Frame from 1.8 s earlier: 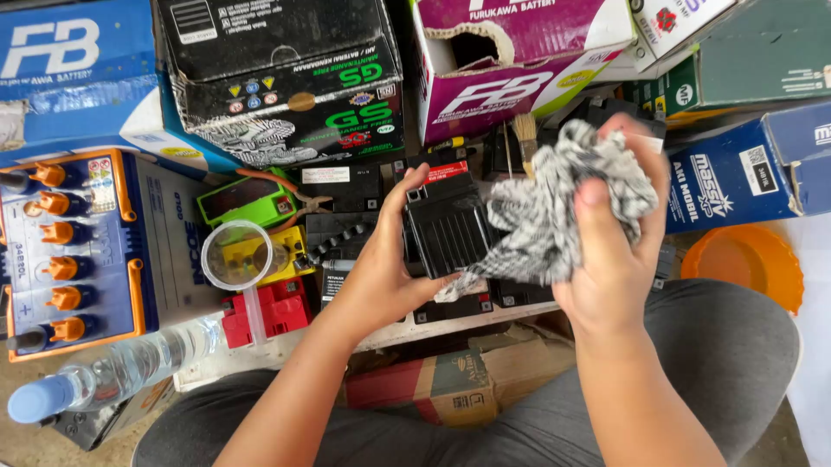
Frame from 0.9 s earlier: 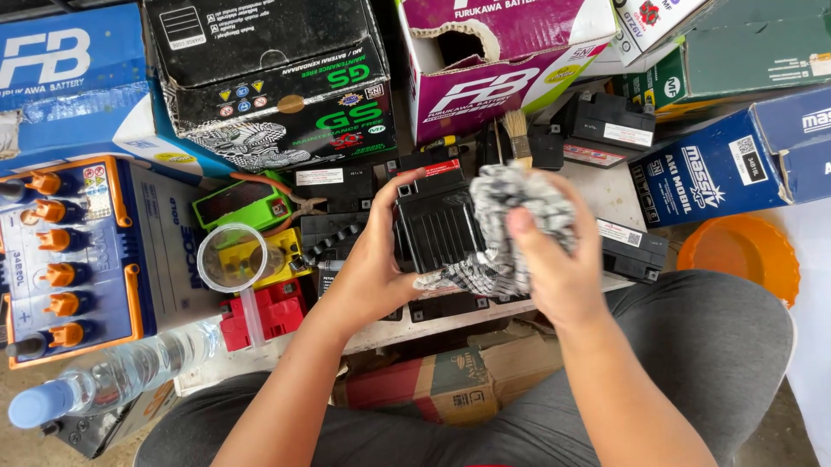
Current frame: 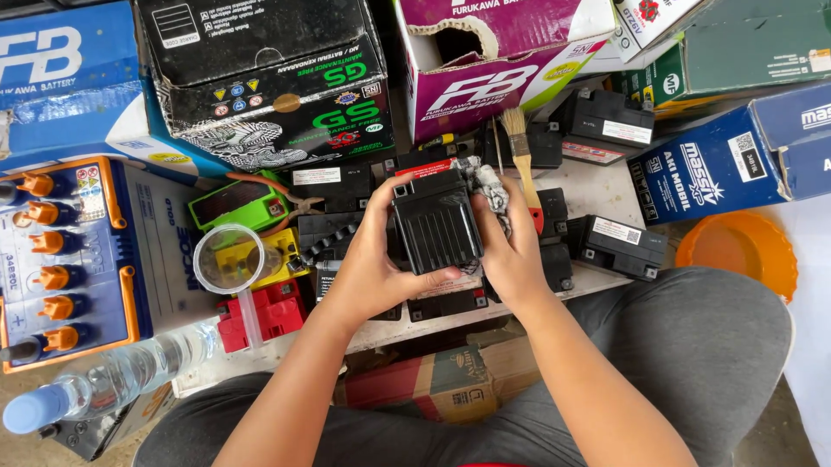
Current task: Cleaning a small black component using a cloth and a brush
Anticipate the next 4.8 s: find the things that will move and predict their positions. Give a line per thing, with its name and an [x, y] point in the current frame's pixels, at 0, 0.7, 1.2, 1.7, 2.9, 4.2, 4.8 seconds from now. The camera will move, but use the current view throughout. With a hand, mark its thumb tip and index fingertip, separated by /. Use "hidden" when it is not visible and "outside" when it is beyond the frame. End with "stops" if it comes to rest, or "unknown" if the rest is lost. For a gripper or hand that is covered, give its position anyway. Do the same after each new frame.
small black battery with torn label: [438, 224] [374, 248] [368, 242] [370, 261] [383, 267] [374, 262] [371, 243]
gray and white checked cloth: [486, 195] [418, 278] [391, 294] [383, 240] [396, 215] [380, 210] [391, 268]
left hand: [457, 276]/[411, 176] [325, 236]/[389, 220] [314, 228]/[383, 214] [334, 228]/[387, 217] [344, 238]/[412, 229] [336, 228]/[400, 226] [324, 224]/[390, 209]
right hand: [481, 196]/[474, 182] [411, 303]/[405, 269] [387, 328]/[374, 291] [378, 254]/[379, 220] [386, 216]/[386, 183] [368, 208]/[372, 180] [391, 275]/[393, 241]

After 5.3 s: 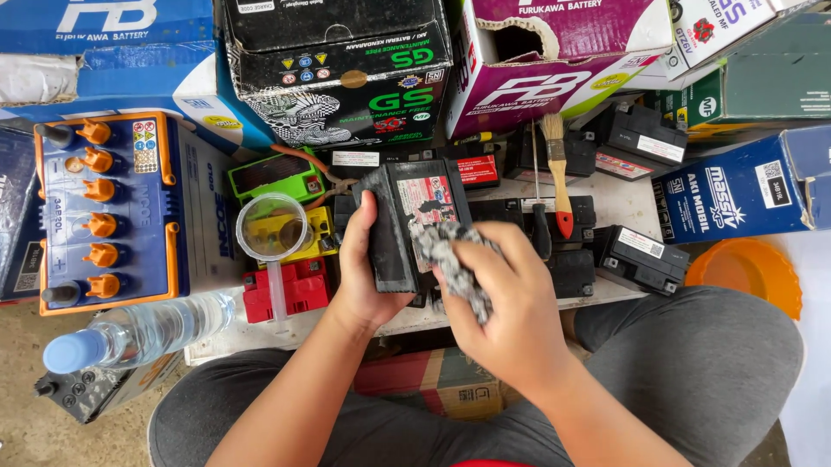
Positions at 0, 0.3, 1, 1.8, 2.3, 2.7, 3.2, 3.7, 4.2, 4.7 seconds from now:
small black battery with torn label: [413, 223] [415, 224] [416, 222] [421, 222] [425, 252] [416, 229] [420, 243] [425, 252] [418, 232] [423, 232]
gray and white checked cloth: [452, 262] [455, 264] [442, 286] [453, 298] [457, 195] [452, 279] [446, 250] [482, 199] [461, 294] [473, 295]
left hand: [367, 195]/[433, 193] [370, 200]/[436, 193] [365, 196]/[433, 195] [374, 195]/[439, 200] [402, 215]/[453, 221] [372, 201]/[435, 202] [385, 209]/[441, 214] [371, 213]/[434, 205] [364, 200]/[426, 192] [386, 210]/[448, 204]
right hand: [445, 271]/[449, 248] [444, 270]/[450, 246] [433, 300]/[435, 272] [440, 318]/[450, 290] [450, 204]/[466, 188] [439, 294]/[451, 273] [435, 266]/[449, 244] [471, 204]/[490, 185] [451, 308]/[456, 286] [466, 306]/[474, 281]

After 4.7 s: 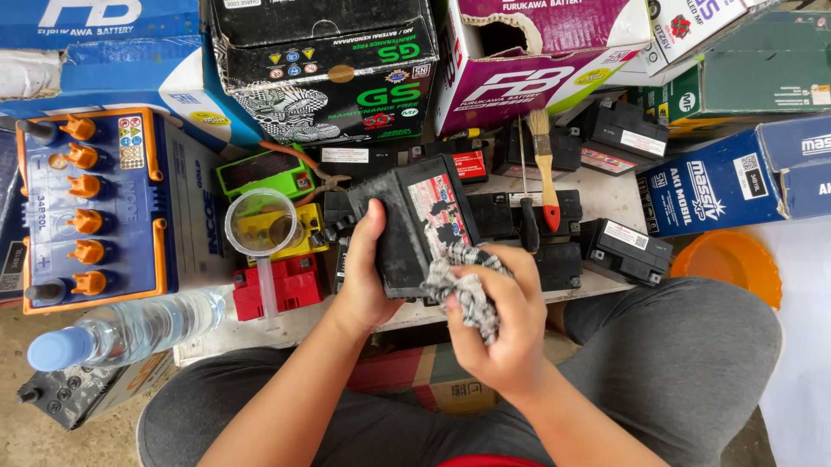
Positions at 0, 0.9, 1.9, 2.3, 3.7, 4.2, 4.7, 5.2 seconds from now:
small black battery with torn label: [413, 226] [419, 214] [492, 202] [466, 206] [449, 202] [458, 210] [445, 218] [443, 219]
gray and white checked cloth: [462, 285] [484, 276] [597, 204] [533, 189] [462, 237] [557, 140] [445, 186] [444, 212]
left hand: [375, 204]/[436, 198] [372, 194]/[434, 181] [450, 240]/[440, 157] [466, 255]/[442, 144] [442, 255]/[435, 162] [464, 260]/[440, 160] [458, 257]/[438, 172] [456, 262]/[432, 163]
right hand: [455, 296]/[463, 271] [454, 300]/[494, 257] [512, 253]/[603, 165] [487, 250]/[525, 159] [454, 279]/[439, 252] [594, 109]/[611, 65] [427, 200]/[442, 158] [448, 231]/[451, 196]

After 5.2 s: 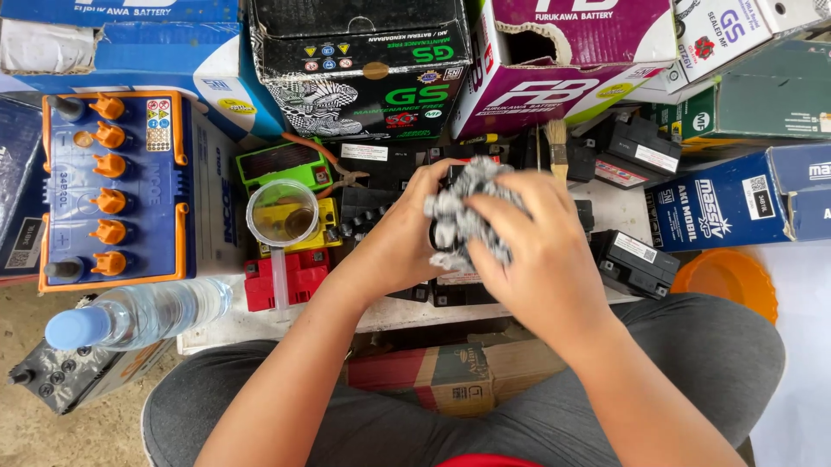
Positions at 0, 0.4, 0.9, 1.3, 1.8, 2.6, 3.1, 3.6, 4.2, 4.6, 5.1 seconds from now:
small black battery with torn label: [465, 221] [473, 206] [470, 215] [473, 203] [476, 201] [468, 211] [474, 205] [476, 208] [466, 213] [472, 209] [477, 212]
gray and white checked cloth: [470, 213] [463, 241] [453, 198] [463, 219] [463, 247] [455, 205] [466, 242] [469, 254] [456, 175] [474, 233] [621, 193]
left hand: [475, 264]/[457, 164] [471, 260]/[460, 164] [466, 261]/[454, 166] [467, 263]/[456, 162] [454, 247]/[460, 167] [464, 253]/[465, 165] [468, 248]/[456, 164] [468, 245]/[459, 167] [479, 262]/[452, 172] [469, 261]/[454, 167] [482, 264]/[454, 167]
right hand: [472, 232]/[479, 198] [465, 261]/[467, 239] [461, 206]/[455, 173] [467, 231]/[462, 203] [471, 277]/[461, 236] [466, 206]/[461, 179] [471, 258]/[468, 229] [472, 275]/[465, 249] [468, 165]/[460, 140] [465, 262]/[465, 227] [629, 189]/[657, 142]

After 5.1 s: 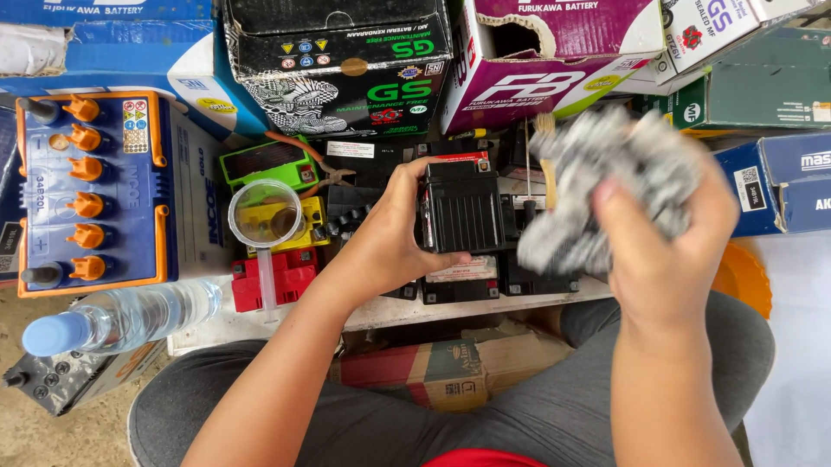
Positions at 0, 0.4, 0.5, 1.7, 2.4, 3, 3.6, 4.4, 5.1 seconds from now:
small black battery with torn label: [462, 209] [452, 216] [451, 215] [460, 223] [440, 221] [405, 249] [403, 237] [399, 223] [401, 222]
gray and white checked cloth: [604, 188] [437, 180] [442, 194] [499, 223] [511, 238] [441, 211] [445, 199] [449, 256] [451, 257]
left hand: [468, 261]/[438, 163] [467, 257]/[438, 154] [451, 254]/[440, 166] [459, 270]/[449, 172] [453, 266]/[428, 168] [369, 201]/[429, 205] [363, 196]/[426, 191] [360, 190]/[413, 187] [362, 180]/[418, 182]
right hand: [611, 184]/[639, 136] [442, 191]/[434, 162] [438, 219]/[436, 187] [500, 220]/[500, 202] [504, 239]/[511, 215] [448, 224]/[448, 182] [455, 206]/[455, 167] [454, 270]/[451, 251] [454, 268]/[451, 254]

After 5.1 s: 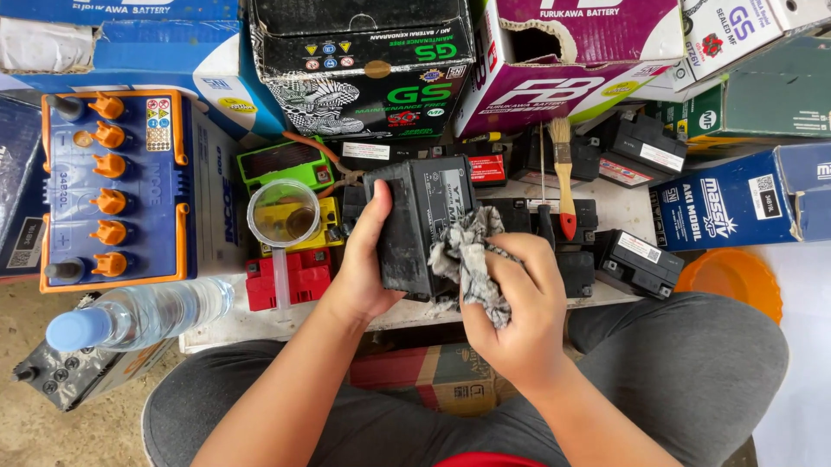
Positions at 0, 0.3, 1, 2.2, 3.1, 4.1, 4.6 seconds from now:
small black battery with torn label: [421, 226] [434, 242] [424, 236] [423, 212] [423, 216] [437, 247] [430, 247]
gray and white checked cloth: [473, 262] [479, 198] [453, 205] [444, 259] [445, 272] [482, 193] [467, 222]
left hand: [384, 183]/[437, 186] [401, 196]/[459, 202] [394, 184]/[452, 192] [391, 182]/[451, 188] [390, 184]/[447, 188] [417, 204]/[468, 209] [412, 198]/[464, 196]
right hand: [475, 273]/[472, 259] [489, 199]/[493, 178] [460, 208]/[459, 174] [447, 269]/[447, 251] [448, 277]/[451, 261] [483, 173]/[489, 167] [470, 206]/[484, 197]

